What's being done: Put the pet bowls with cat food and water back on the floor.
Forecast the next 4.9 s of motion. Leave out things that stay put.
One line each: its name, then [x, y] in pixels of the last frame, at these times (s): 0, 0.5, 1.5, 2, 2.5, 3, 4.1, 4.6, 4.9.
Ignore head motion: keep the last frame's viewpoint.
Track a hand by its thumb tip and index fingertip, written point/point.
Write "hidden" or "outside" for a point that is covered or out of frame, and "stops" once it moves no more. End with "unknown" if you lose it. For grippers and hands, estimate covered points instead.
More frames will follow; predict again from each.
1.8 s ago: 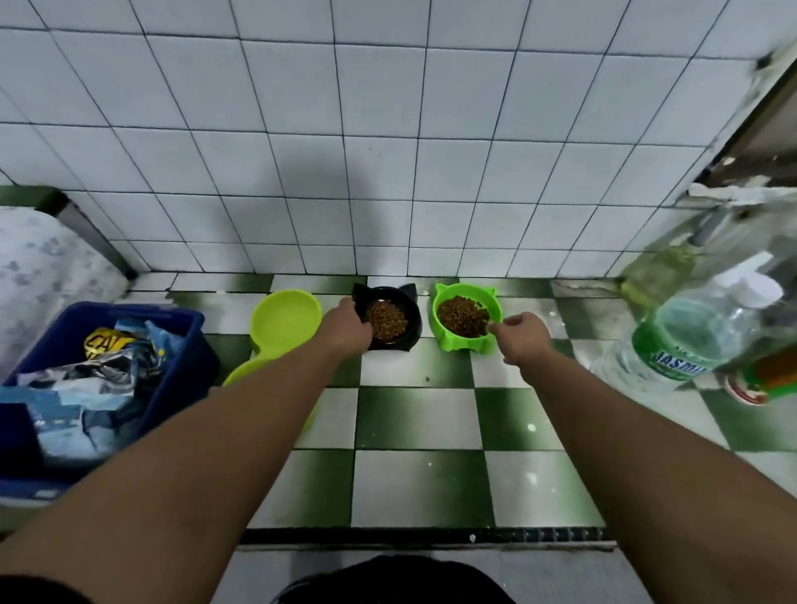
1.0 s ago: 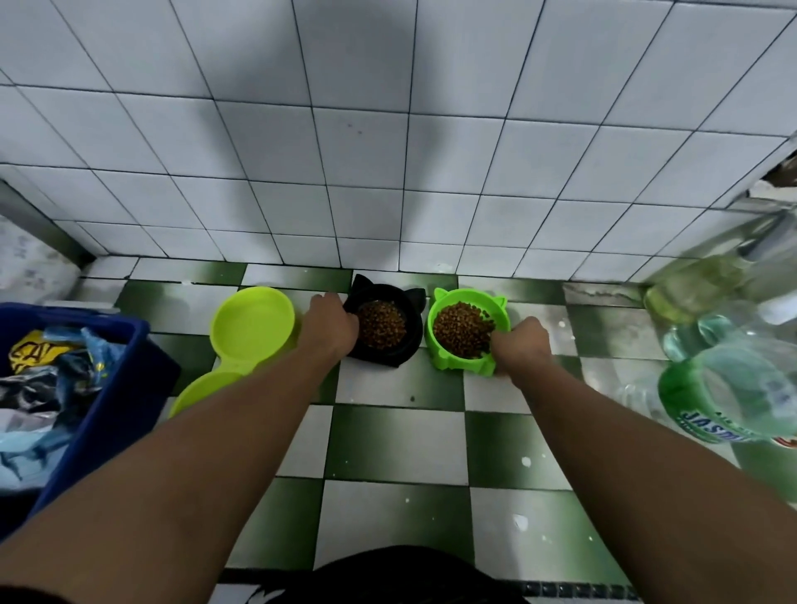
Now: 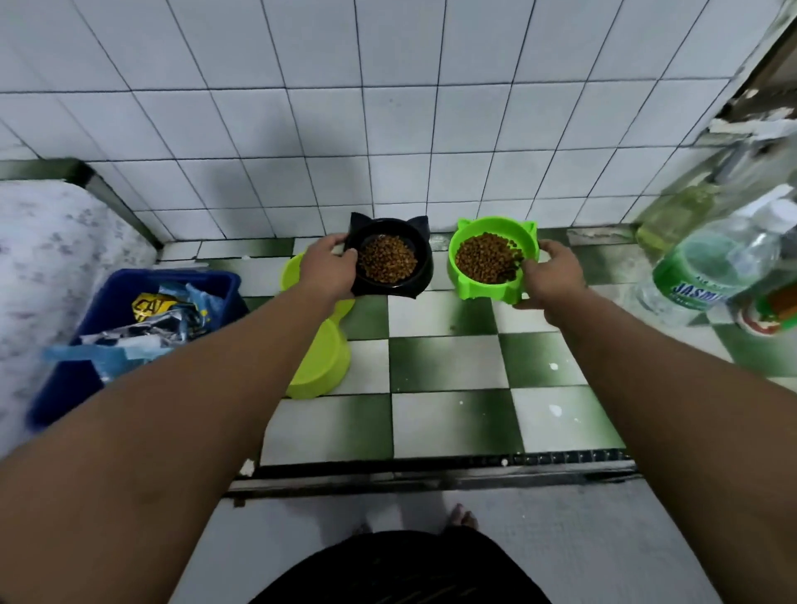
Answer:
black cat-ear bowl: [389, 257] [297, 288] outside outside outside outside outside outside outside
green cat-ear bowl: [492, 258] [420, 280] outside outside outside outside outside outside outside
left hand: [351, 251]/[351, 238] [244, 298]/[243, 280] outside outside outside outside outside outside outside
right hand: [525, 263]/[530, 245] [458, 282]/[454, 263] outside outside outside outside outside outside outside

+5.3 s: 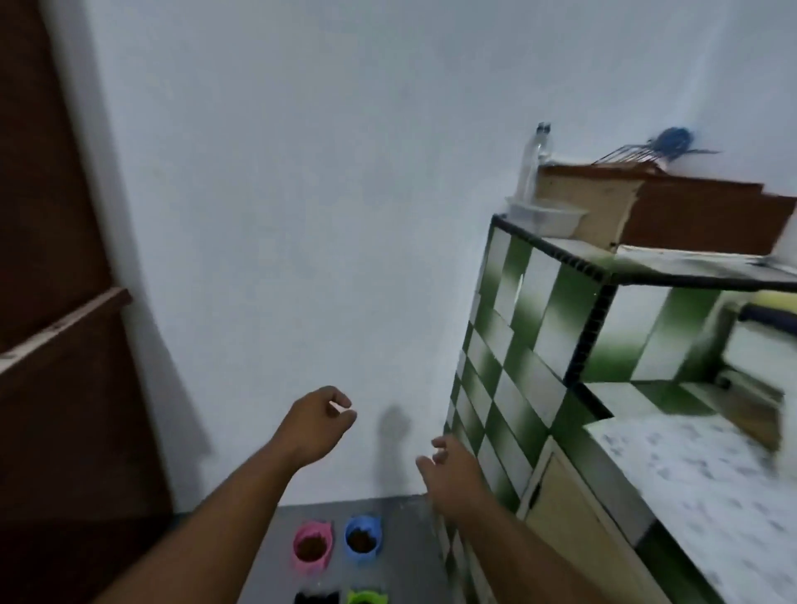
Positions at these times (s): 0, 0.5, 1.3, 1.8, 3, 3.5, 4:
left hand: [352, 412]/[348, 412] [687, 534]/[663, 526] unknown
right hand: [417, 457]/[428, 443] outside unknown

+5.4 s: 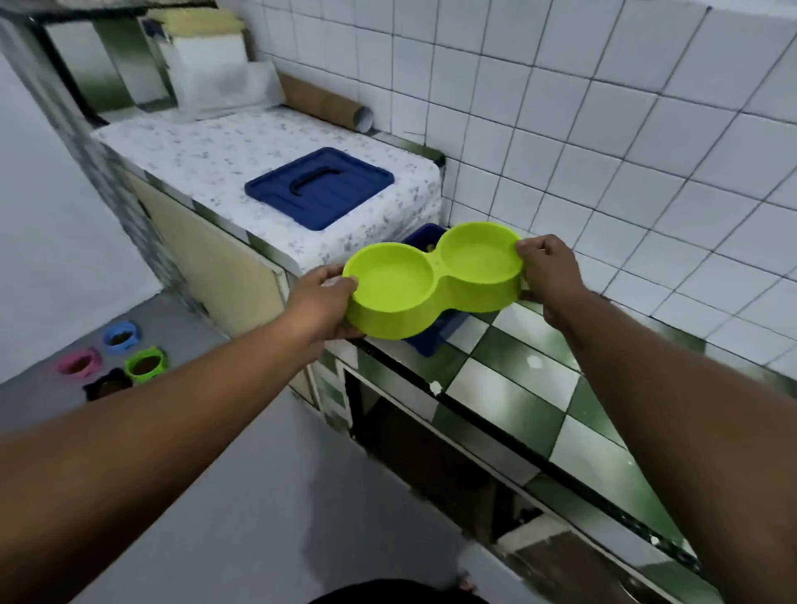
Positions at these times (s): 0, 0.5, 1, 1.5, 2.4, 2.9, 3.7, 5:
lime double pet bowl: [436, 274] [175, 311] [7, 342] outside outside [7, 388] [49, 416] [58, 420]
left hand: [353, 275]/[353, 270] [47, 343]/[57, 329] outside outside outside outside [49, 426]/[33, 439] [24, 394]/[11, 399]
right hand: [518, 240]/[519, 247] [241, 268]/[253, 273] [57, 282]/[59, 277] outside outside [3, 350]/outside [37, 385]/[24, 383] [22, 380]/[12, 374]

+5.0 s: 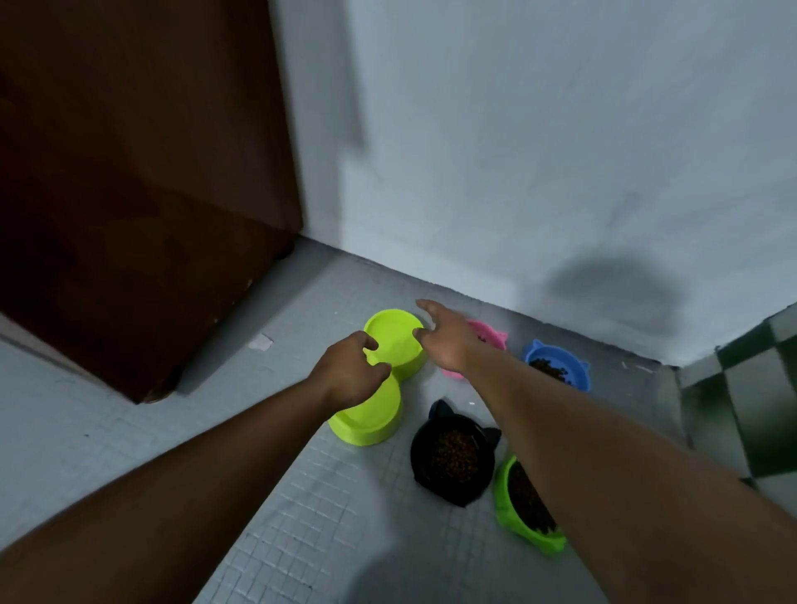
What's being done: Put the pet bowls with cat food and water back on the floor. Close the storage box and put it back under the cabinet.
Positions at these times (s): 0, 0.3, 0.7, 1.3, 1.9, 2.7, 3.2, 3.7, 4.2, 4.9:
left hand: [390, 364]/[375, 343] [421, 329]/[402, 304] outside unknown
right hand: [416, 330]/[420, 302] [452, 296]/[453, 262] outside unknown

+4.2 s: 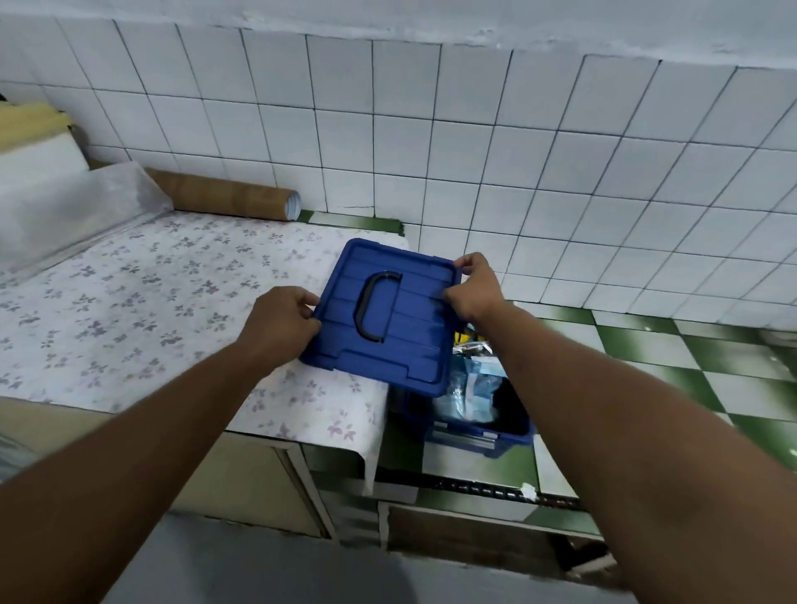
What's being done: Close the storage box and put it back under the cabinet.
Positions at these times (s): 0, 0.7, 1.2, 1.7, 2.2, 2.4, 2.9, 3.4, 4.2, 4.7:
blue box lid with handle: [385, 316] [469, 364] [467, 368] [466, 371] [467, 371] [465, 372] [468, 373] [461, 374] stops
left hand: [314, 321]/[316, 301] [407, 363]/[416, 345] [405, 375]/[410, 365] [404, 379]/[412, 370] [408, 383]/[413, 369] [416, 387]/[409, 379] [434, 399]/[434, 371] [433, 419]/[396, 390] [454, 442]/[457, 443] [455, 443]/[451, 444]
right hand: [439, 295]/[454, 270] [528, 347]/[521, 326] [524, 344]/[523, 317] [524, 350]/[525, 335] [522, 351]/[521, 339] [516, 350]/[514, 337] [490, 318]/[501, 309] [460, 304]/[457, 299] [449, 307]/[457, 318] [450, 312]/[452, 313]

